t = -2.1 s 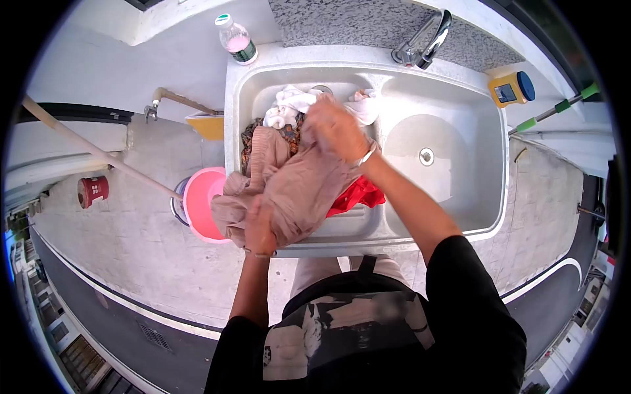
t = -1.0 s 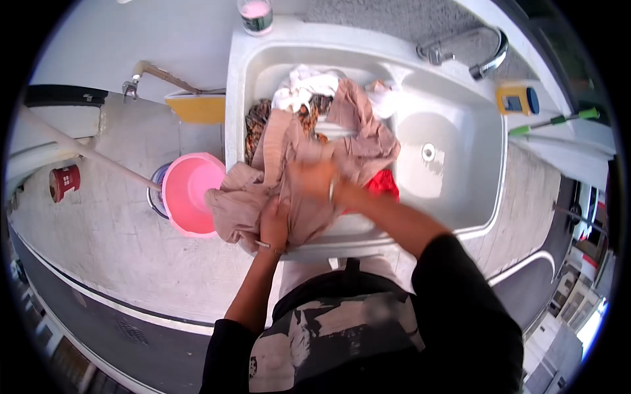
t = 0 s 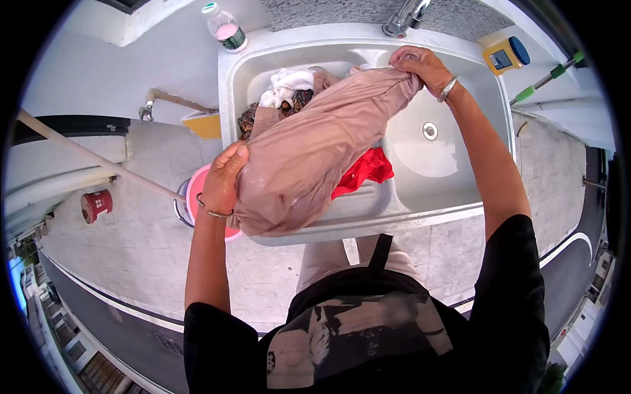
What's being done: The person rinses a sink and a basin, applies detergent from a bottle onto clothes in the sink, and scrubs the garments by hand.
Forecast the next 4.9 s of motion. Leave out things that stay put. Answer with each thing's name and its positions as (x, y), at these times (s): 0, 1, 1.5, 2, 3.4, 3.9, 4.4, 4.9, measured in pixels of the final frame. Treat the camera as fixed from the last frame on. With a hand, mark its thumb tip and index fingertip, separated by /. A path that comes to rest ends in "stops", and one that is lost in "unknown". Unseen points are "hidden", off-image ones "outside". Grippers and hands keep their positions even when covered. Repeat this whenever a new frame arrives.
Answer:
dusty pink trousers: (311, 150) (314, 163) (310, 157) (290, 154) (290, 155) (291, 161) stops
left hand: (242, 150)/(253, 146) (269, 152)/(280, 137) (224, 182)/(223, 168) (254, 194)/(248, 169) (282, 195)/(283, 175) (281, 220)/(282, 206) stops
right hand: (396, 65)/(391, 63) (413, 120)/(406, 111) (390, 85)/(387, 76) (269, 184)/(262, 178) (332, 83)/(327, 78) (308, 113)/(311, 108) (298, 105)/(301, 100) (288, 110)/(292, 103)

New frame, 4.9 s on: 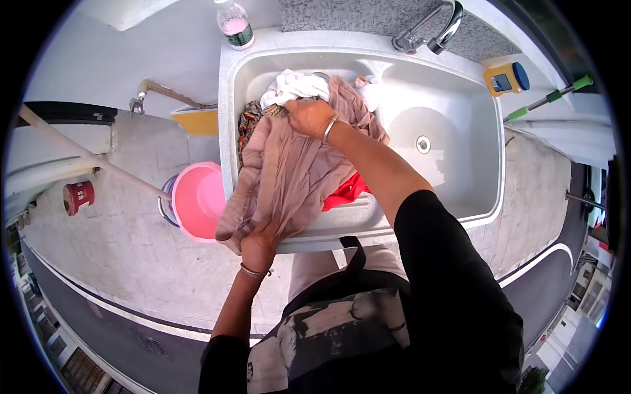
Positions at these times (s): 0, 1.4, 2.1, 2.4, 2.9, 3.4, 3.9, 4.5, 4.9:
dusty pink trousers: (291, 172) (275, 184) (280, 185) (287, 175) (297, 154) (292, 157) (289, 156) (282, 157) (277, 154)
left hand: (276, 232)/(278, 217) (193, 210)/(201, 201) (158, 194)/(171, 188) (223, 180)/(206, 163) (284, 210)/(285, 202) (282, 215)/(279, 193) (265, 217)/(268, 195) (248, 213)/(237, 185) (249, 217)/(234, 188)
right hand: (291, 116)/(294, 108) (319, 123)/(319, 116) (335, 94)/(339, 75) (349, 115)/(343, 94) (376, 149)/(367, 139) (367, 123)/(367, 122) (380, 78)/(376, 80) (327, 135)/(329, 130) (292, 181)/(292, 177)

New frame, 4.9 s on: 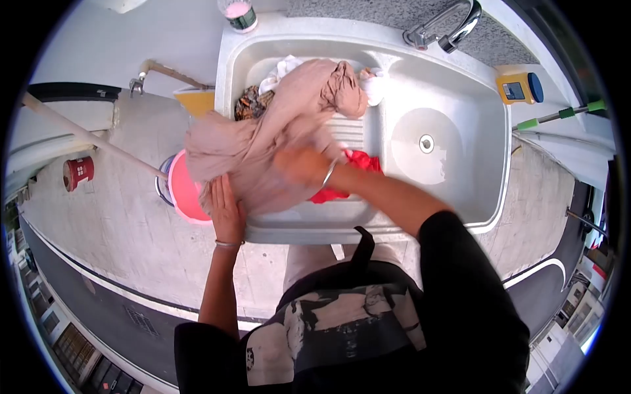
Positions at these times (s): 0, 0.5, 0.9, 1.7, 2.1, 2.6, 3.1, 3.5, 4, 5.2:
dusty pink trousers: (271, 143) (277, 139) (276, 137) (299, 134) (281, 141) (293, 135) (289, 141) (296, 148) (286, 139) (287, 139)
right hand: (285, 171)/(285, 167) (288, 172)/(287, 163) (256, 205)/(255, 198) (401, 99)/(397, 93) (291, 179)/(292, 175) (372, 121)/(372, 105) (388, 139)/(384, 128) (406, 107)/(408, 109) (289, 156)/(289, 151) (312, 111)/(317, 107)

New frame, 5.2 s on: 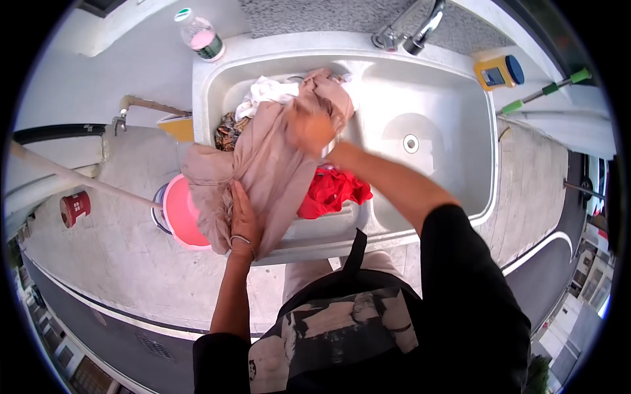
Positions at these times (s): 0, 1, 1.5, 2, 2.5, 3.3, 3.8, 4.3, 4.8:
red underwear: (331, 192) (337, 192) (349, 189) (347, 193) (353, 194) (354, 179) (332, 197) (325, 197) (333, 196)
left hand: (256, 212)/(236, 183) (314, 176)/(315, 166) (336, 198)/(326, 183) (327, 175)/(328, 176) (298, 162)/(309, 170) (307, 155)/(315, 164) (313, 176)/(319, 180) (297, 170)/(308, 176) (309, 160)/(315, 174)
right hand: (289, 132)/(293, 127) (351, 169)/(355, 167) (365, 153)/(364, 161) (360, 145)/(359, 156) (303, 177)/(310, 175) (300, 162)/(309, 161) (317, 172)/(328, 169) (322, 155)/(316, 160) (288, 158)/(294, 159)

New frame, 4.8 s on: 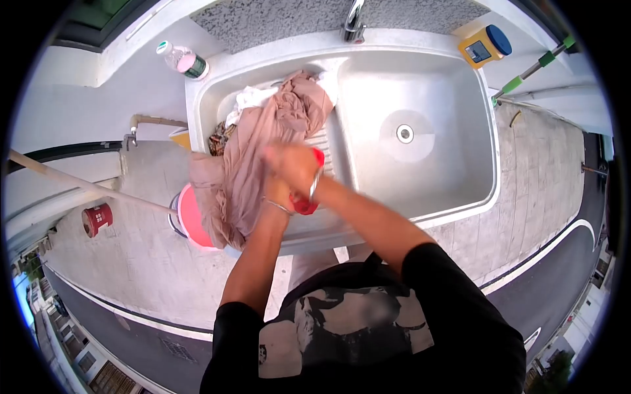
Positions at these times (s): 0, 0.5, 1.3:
red underwear: (306, 187) (293, 185) (323, 177)
left hand: (287, 157)/(295, 170) (273, 158)/(266, 174) (237, 213)/(230, 190)
right hand: (263, 156)/(272, 157) (302, 164)/(311, 164) (249, 216)/(222, 192)

